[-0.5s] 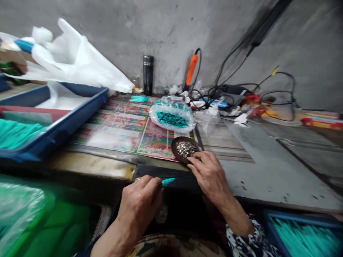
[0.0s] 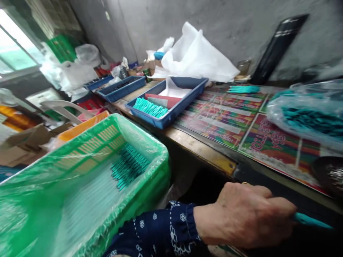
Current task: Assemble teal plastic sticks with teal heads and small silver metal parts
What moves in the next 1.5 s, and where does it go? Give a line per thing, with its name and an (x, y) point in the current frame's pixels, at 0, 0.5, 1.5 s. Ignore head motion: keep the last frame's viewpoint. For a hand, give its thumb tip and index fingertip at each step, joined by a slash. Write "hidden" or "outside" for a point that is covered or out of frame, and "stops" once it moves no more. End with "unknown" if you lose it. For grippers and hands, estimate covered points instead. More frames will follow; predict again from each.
teal stick assembly with pointed head: (307, 219) (296, 225) hidden
left hand: (294, 228)/(273, 216) (286, 229)/(275, 226) (288, 220)/(292, 226)

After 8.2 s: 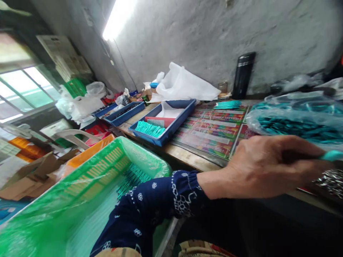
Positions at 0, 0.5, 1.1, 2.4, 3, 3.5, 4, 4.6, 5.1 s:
teal plastic stick: (274, 158) outside outside outside outside (313, 200) (268, 185) (261, 180) (260, 184)
teal plastic stick: hidden outside outside outside outside (318, 204) (270, 187) (262, 183) (262, 188)

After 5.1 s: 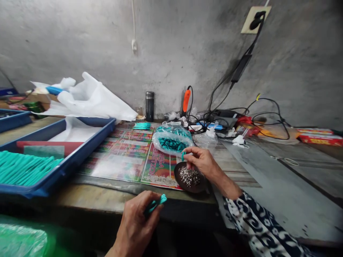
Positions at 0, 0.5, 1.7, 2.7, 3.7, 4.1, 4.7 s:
teal plastic stick: (154, 204) (164, 219) (172, 229) (178, 240) outside outside (179, 251)
teal plastic stick: (155, 207) (165, 223) (173, 233) (179, 244) outside outside (181, 255)
pointed teal plastic head: (183, 155) (196, 197) (204, 215) (190, 229) outside outside (192, 245)
left hand: (161, 202)/(163, 204) (170, 219)/(172, 219) (176, 228)/(181, 230) (178, 241)/(184, 242) outside outside (184, 245)/(187, 245)
right hand: (183, 154)/(181, 154) (199, 194)/(194, 194) (206, 208)/(198, 206) (192, 218)/(188, 226) outside outside (194, 245)/(188, 234)

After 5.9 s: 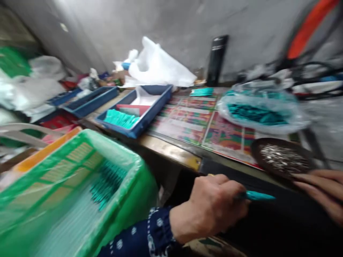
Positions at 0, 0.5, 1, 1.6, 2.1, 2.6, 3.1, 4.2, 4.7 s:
pointed teal plastic head: (259, 196) (253, 202) (247, 208) (248, 213) (251, 215) (277, 221) (255, 194) (256, 208) hidden

